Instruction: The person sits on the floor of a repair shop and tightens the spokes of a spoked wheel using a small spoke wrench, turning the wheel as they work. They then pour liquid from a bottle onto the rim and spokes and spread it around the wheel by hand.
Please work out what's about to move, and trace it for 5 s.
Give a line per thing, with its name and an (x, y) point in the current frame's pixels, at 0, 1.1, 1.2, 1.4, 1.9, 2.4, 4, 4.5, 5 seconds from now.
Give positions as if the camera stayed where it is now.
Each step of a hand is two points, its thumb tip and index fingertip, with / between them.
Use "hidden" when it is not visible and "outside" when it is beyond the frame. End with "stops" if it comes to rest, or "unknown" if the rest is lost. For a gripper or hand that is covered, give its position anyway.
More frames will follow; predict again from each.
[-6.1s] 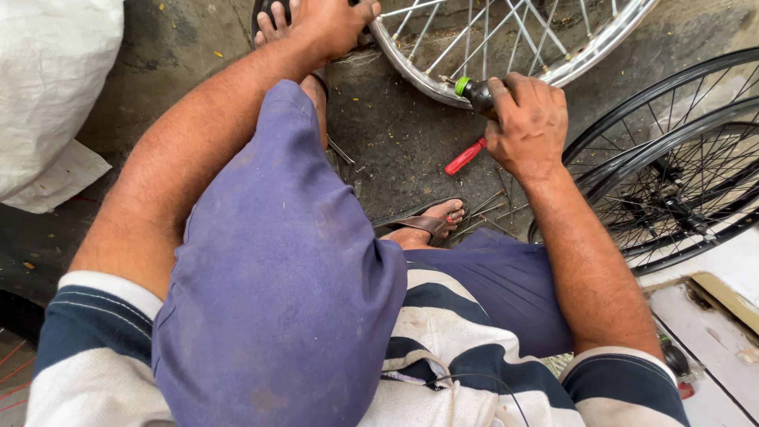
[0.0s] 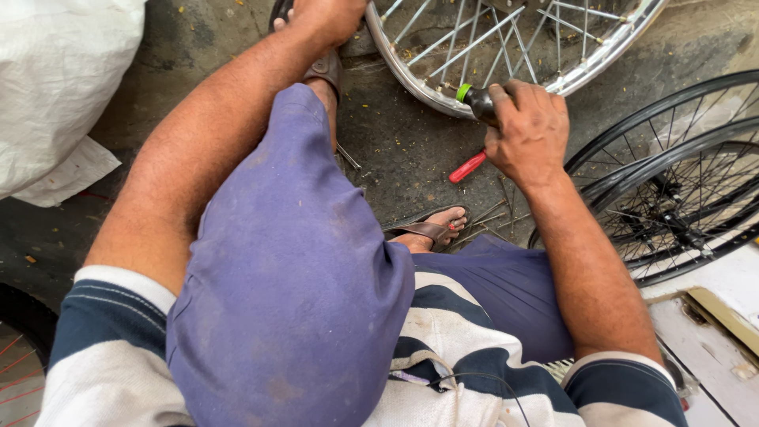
small dark bottle with green cap: (483, 104) (477, 106) (478, 102) (473, 104) (476, 106) (467, 98) (468, 103) stops

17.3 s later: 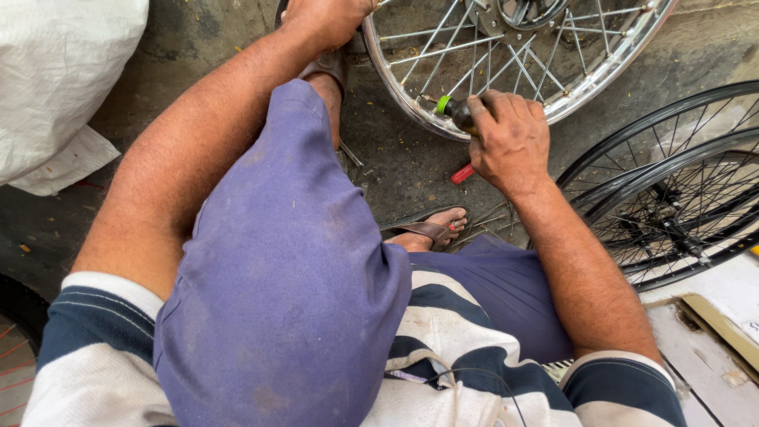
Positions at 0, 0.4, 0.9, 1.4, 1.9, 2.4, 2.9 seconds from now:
left hand: outside (380, 42)/(362, 16) (379, 45)/(360, 9) outside/(361, 6) (375, 23)/(358, 17) (375, 25)/(361, 20) (377, 4)/(359, 6)

